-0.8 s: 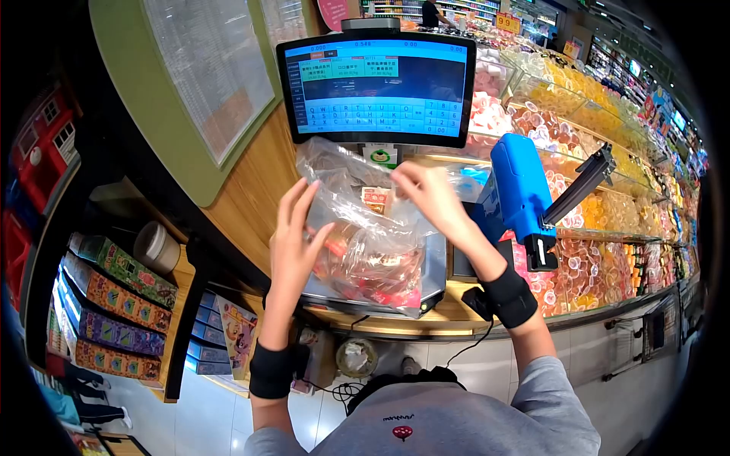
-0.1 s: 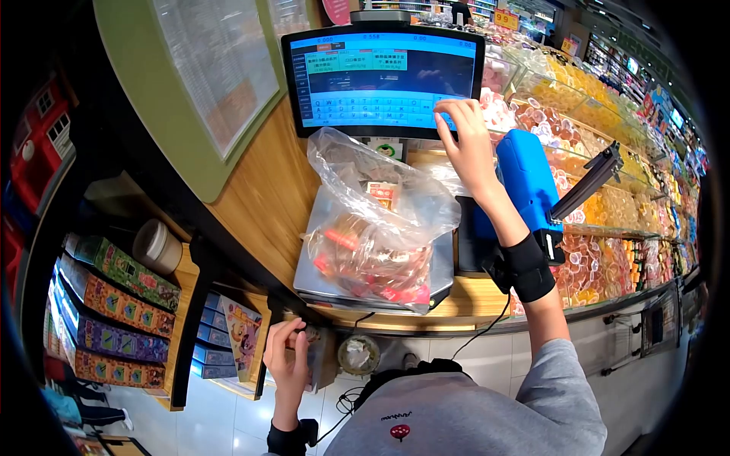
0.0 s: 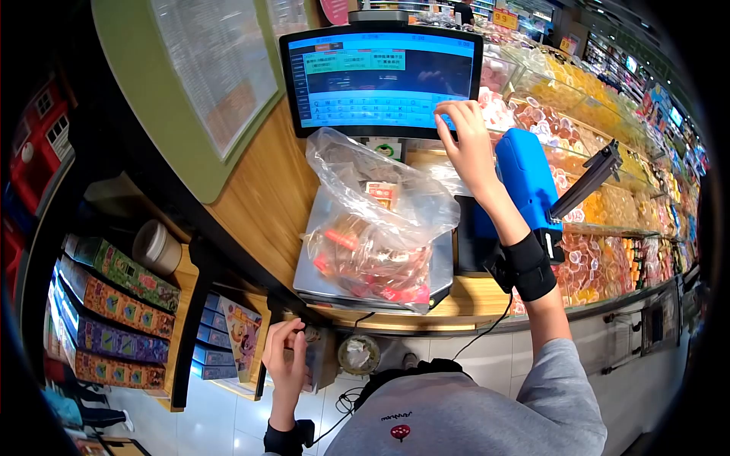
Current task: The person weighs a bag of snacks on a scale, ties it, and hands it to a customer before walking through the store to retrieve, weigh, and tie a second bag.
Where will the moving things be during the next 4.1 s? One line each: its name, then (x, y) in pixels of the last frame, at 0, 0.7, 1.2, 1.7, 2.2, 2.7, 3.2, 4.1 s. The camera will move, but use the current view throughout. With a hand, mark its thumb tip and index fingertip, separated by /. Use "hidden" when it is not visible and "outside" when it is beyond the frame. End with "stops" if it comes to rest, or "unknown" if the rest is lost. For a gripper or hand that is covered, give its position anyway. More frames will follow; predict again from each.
clear plastic bag of snacks: (374, 237) (374, 237) (374, 237) (374, 237) (374, 237) (374, 237) (381, 226) (384, 225)
white price label sticker: hidden hidden hidden hidden (440, 332) (378, 298) (408, 262) (433, 234)
left hand: (300, 334)/(298, 321) (317, 343)/(317, 329) (334, 352)/(337, 342) (375, 367)/(380, 357) (353, 366)/(354, 358) (375, 297)/(336, 261) (387, 273)/(353, 242) (390, 177)/(389, 170)
right hand: (439, 120)/(442, 115) (390, 88)/(400, 82) (473, 286)/(476, 284) (440, 305)/(444, 303) (451, 330)/(452, 324) (395, 305)/(392, 296) (409, 270)/(426, 254) (380, 143)/(373, 139)

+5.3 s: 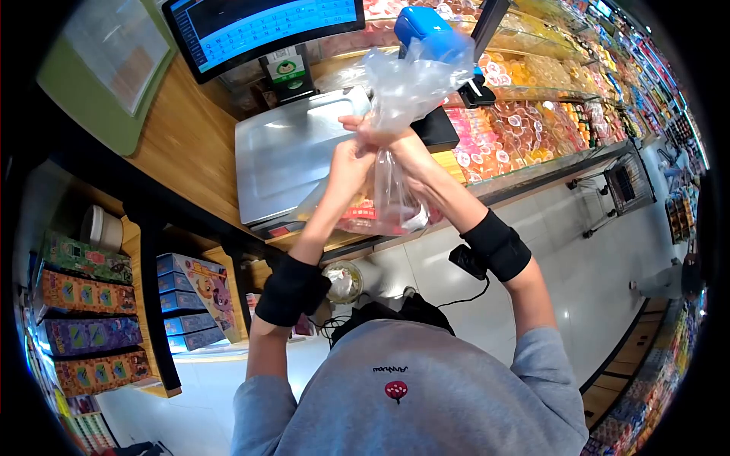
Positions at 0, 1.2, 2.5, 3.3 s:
clear plastic bag of snacks: (383, 185) (531, 220) (530, 218) (537, 176)
left hand: (379, 146)/(383, 137) (502, 215)/(501, 203) (541, 187)/(535, 173) (530, 132)/(533, 124)
right hand: (359, 132)/(355, 125) (577, 180)/(564, 149) (516, 199)/(509, 193) (524, 147)/(527, 151)

